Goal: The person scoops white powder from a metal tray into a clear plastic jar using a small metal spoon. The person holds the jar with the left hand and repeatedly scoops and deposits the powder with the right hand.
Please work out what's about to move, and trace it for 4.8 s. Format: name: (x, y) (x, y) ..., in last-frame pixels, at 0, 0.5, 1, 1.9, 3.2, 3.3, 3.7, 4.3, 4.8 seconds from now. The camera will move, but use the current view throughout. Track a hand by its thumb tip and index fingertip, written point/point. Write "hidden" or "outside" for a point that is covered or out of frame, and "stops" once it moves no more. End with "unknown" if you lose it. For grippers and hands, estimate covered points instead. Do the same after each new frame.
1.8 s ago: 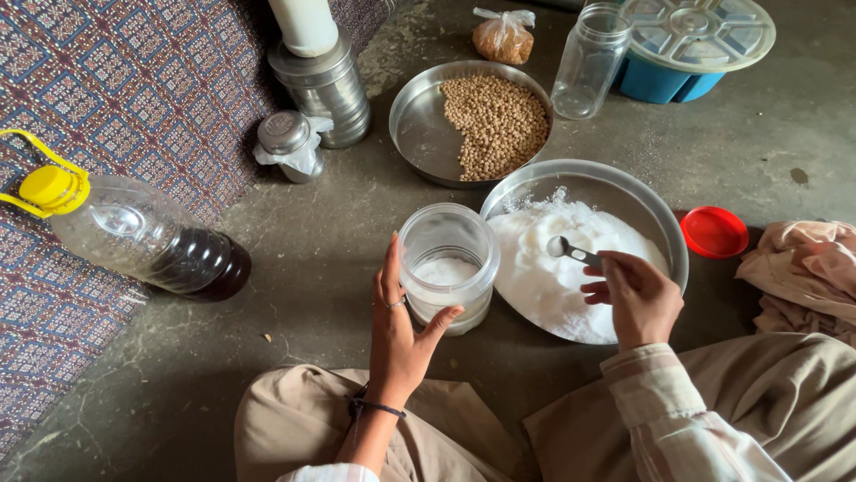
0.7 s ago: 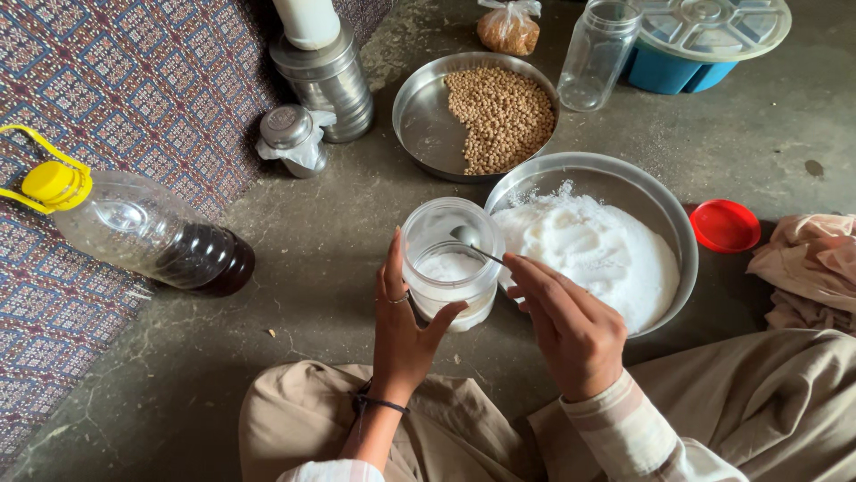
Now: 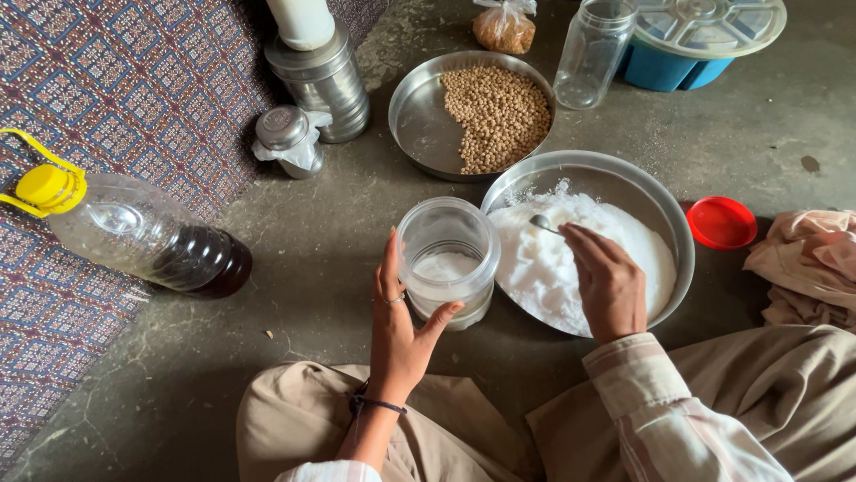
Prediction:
small metal spoon: (552, 229) (584, 250) (578, 241) (610, 232) (510, 194) (473, 209) (595, 207) (592, 239) (566, 230)
right hand: (575, 250)/(563, 226) (611, 258)/(606, 245) (617, 257)/(607, 247) (637, 228)/(641, 215) (565, 222)/(556, 199) (521, 243)/(508, 217) (624, 218)/(625, 200) (624, 245)/(618, 236) (616, 238)/(601, 228)

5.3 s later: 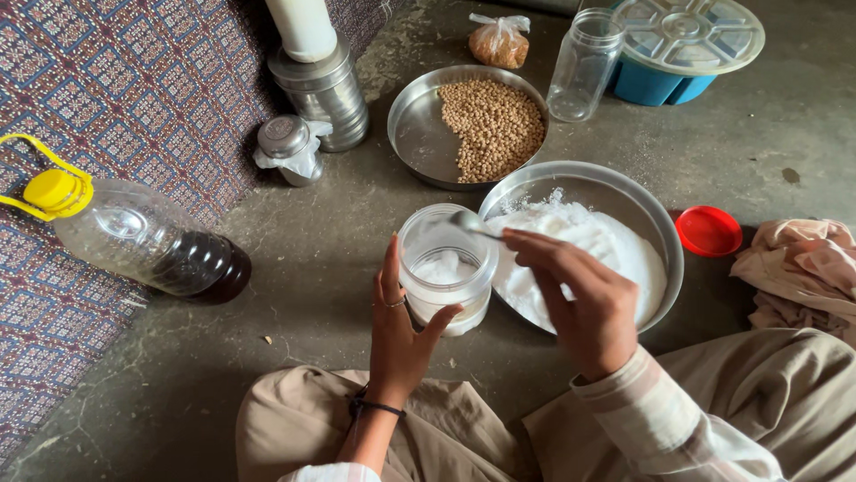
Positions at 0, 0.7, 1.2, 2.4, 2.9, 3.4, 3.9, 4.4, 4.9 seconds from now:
small metal spoon: (484, 229) (623, 237) (602, 247) (492, 215) (649, 226) (609, 236) (557, 212) (473, 235) (652, 241)
right hand: (531, 261)/(516, 238) (649, 246)/(644, 236) (639, 257)/(628, 249) (536, 251)/(521, 220) (670, 231)/(668, 223) (637, 245)/(629, 235) (618, 233)/(599, 217) (519, 260)/(506, 236) (683, 243)/(681, 236)

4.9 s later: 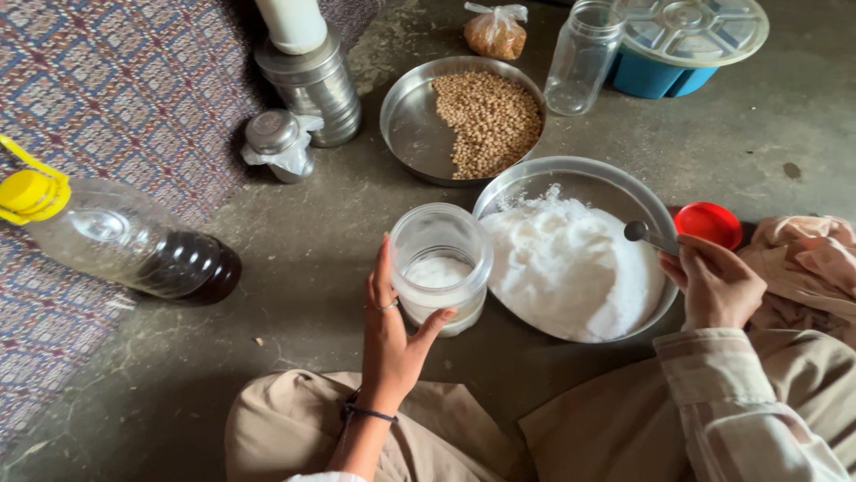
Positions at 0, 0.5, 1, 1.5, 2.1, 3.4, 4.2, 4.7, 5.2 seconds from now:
small metal spoon: (654, 240) (613, 244) (578, 242) (477, 235) (648, 251) hidden (610, 251) (568, 258) (500, 216)
right hand: (685, 242)/(683, 235) (646, 248)/(641, 242) (622, 257)/(609, 246) (520, 270)/(498, 245) (676, 249)/(670, 242) (562, 248)/(548, 219) (640, 257)/(636, 251) (603, 270)/(594, 263) (563, 242)/(549, 217)

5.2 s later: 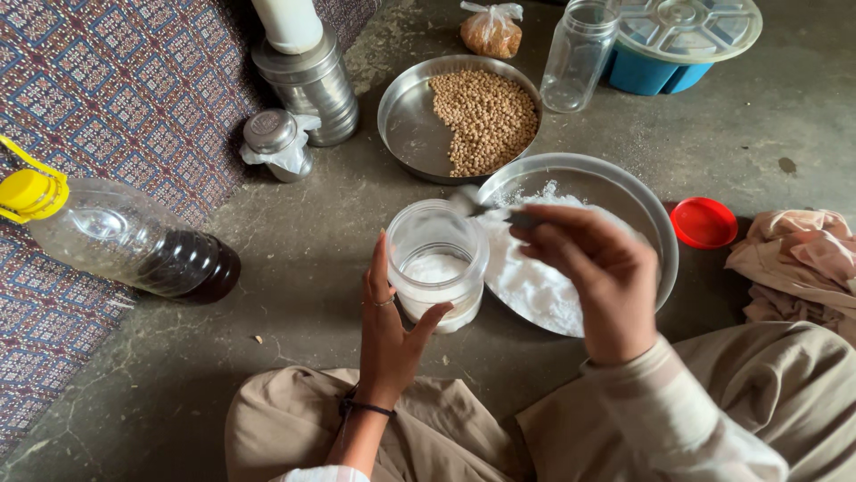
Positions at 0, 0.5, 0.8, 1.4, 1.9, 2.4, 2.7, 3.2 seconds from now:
small metal spoon: (492, 212) (576, 207) (620, 220) (562, 250) (491, 203) (614, 222) (590, 232) (568, 238)
right hand: (554, 236)/(540, 212) (604, 222)/(600, 204) (640, 229)/(636, 218) (603, 255)/(591, 247) (557, 229)/(540, 201) (638, 231)/(633, 218) (617, 243)/(610, 232) (607, 253)/(594, 242)

